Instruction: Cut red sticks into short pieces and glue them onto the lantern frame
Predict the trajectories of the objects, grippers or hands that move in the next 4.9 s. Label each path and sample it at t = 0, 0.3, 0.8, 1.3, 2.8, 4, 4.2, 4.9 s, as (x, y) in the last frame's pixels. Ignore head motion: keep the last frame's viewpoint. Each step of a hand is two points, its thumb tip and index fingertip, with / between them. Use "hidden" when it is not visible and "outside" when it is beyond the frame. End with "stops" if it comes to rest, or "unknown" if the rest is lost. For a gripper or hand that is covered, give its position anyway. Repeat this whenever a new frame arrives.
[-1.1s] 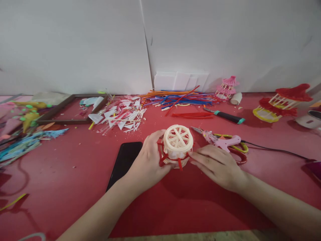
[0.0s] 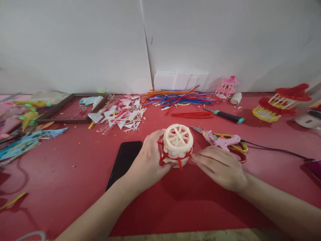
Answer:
cream lantern frame: (178, 144) (177, 144) (178, 144) (176, 143) (160, 126) (169, 128) stops
pink hot glue gun: (220, 141) (220, 141) (220, 141) (220, 141) (245, 126) (222, 154) (220, 156) (218, 154)
left hand: (175, 159)/(166, 132) (174, 159)/(166, 133) (173, 159)/(166, 133) (168, 156)/(161, 130) (165, 143)/(155, 132) (169, 147)/(159, 136) (168, 146)/(158, 135) (167, 147)/(159, 133)
right hand: (199, 160)/(192, 159) (200, 161)/(191, 160) (200, 162)/(190, 159) (208, 151)/(203, 144) (228, 134)/(223, 131) (213, 158)/(211, 156) (212, 159)/(213, 159) (216, 159)/(218, 164)

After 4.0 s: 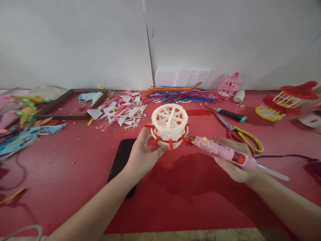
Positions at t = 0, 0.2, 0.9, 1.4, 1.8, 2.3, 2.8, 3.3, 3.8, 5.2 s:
cream lantern frame: (170, 125) (169, 125) (169, 126) (169, 126) (169, 127) (168, 125) (166, 125) (155, 120) (165, 123) (172, 129)
pink hot glue gun: (225, 153) (222, 154) (221, 152) (223, 152) (223, 152) (224, 153) (223, 151) (213, 136) (219, 135) (219, 135)
left hand: (170, 145)/(159, 134) (168, 144)/(159, 133) (168, 145)/(160, 130) (170, 145)/(159, 129) (168, 144)/(159, 129) (168, 144)/(158, 128) (165, 143)/(156, 131) (161, 137)/(150, 125) (168, 142)/(156, 132) (176, 149)/(165, 135)
right hand: (215, 156)/(213, 155) (214, 158)/(215, 158) (218, 158)/(220, 163) (217, 157)/(218, 160) (217, 158)/(220, 161) (218, 159)/(219, 161) (219, 158)/(224, 162) (228, 142)/(218, 135) (194, 144)/(189, 142) (203, 153)/(197, 147)

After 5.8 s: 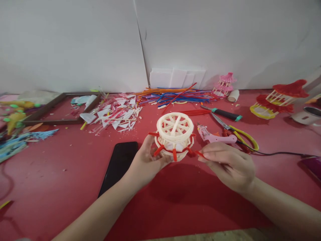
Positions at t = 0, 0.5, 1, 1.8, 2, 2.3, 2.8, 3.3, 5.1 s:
cream lantern frame: (175, 135) (179, 139) (178, 138) (178, 139) (178, 139) (178, 138) (180, 139) (181, 139) hidden
short red stick piece: (200, 154) (197, 151) (194, 151) (193, 151) (194, 152) (194, 155) (193, 153) (193, 154) hidden
left hand: (174, 156)/(164, 138) (179, 159)/(168, 142) (179, 159)/(167, 142) (179, 159)/(168, 142) (179, 158)/(167, 142) (179, 159)/(167, 141) (180, 162)/(169, 141) (182, 162)/(171, 141) unknown
right hand: (204, 158)/(204, 161) (206, 155)/(201, 152) (204, 156)/(198, 155) (201, 157)/(197, 156) (200, 158)/(196, 154) (200, 162)/(196, 153) (200, 163)/(194, 157) (200, 166)/(195, 157) (219, 137)/(212, 129)

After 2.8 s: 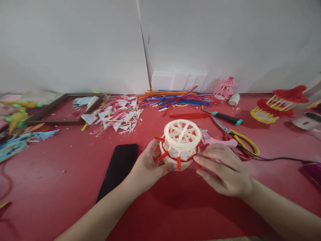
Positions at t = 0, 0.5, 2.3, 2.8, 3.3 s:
cream lantern frame: (181, 143) (181, 143) hidden (200, 188) (201, 189)
right hand: (201, 167)/(194, 161) (200, 170)/(195, 161) (220, 140)/(213, 133) (213, 174)/(201, 165) (206, 168)/(200, 167)

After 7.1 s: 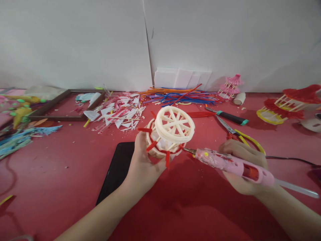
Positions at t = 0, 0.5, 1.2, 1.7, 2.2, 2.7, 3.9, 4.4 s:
cream lantern frame: (171, 132) (168, 131) (166, 129) (169, 131) (170, 131) (180, 138) (184, 141) (184, 141)
pink hot glue gun: (234, 166) (231, 166) (223, 143) stops
short red stick piece: hidden hidden hidden hidden (189, 159) (199, 157) (196, 160) (195, 160)
left hand: (174, 156)/(158, 134) (173, 153)/(156, 135) (174, 152)/(158, 135) (174, 153)/(161, 137) (176, 153)/(161, 138) (182, 162)/(167, 137) (186, 167)/(171, 136) (186, 166)/(172, 137)
right hand: (221, 161)/(224, 162) (222, 161)/(223, 162) (202, 153)/(195, 151) (200, 158)/(191, 161) (202, 157)/(191, 161) (208, 163)/(205, 164) (206, 166)/(203, 170) (206, 165)/(199, 169)

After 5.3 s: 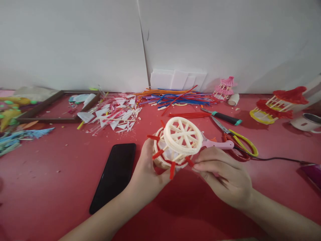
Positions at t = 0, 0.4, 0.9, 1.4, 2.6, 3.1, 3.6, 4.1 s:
cream lantern frame: (179, 142) (179, 143) (184, 147) (186, 150) (176, 143) (163, 134) (159, 131) (163, 133)
pink hot glue gun: (216, 144) (216, 144) (216, 144) (216, 144) (216, 144) (206, 145) (210, 151) (220, 164)
left hand: (183, 166)/(168, 141) (183, 169)/(167, 140) (176, 168)/(166, 136) (176, 170)/(170, 138) (189, 175)/(189, 155) (178, 159)/(174, 143) (170, 153)/(150, 133) (170, 157)/(150, 135)
right hand: (202, 166)/(193, 169) (200, 168)/(193, 172) (201, 168)/(198, 169) (200, 167)/(206, 179) (201, 169)/(195, 168) (220, 147)/(211, 138) unknown

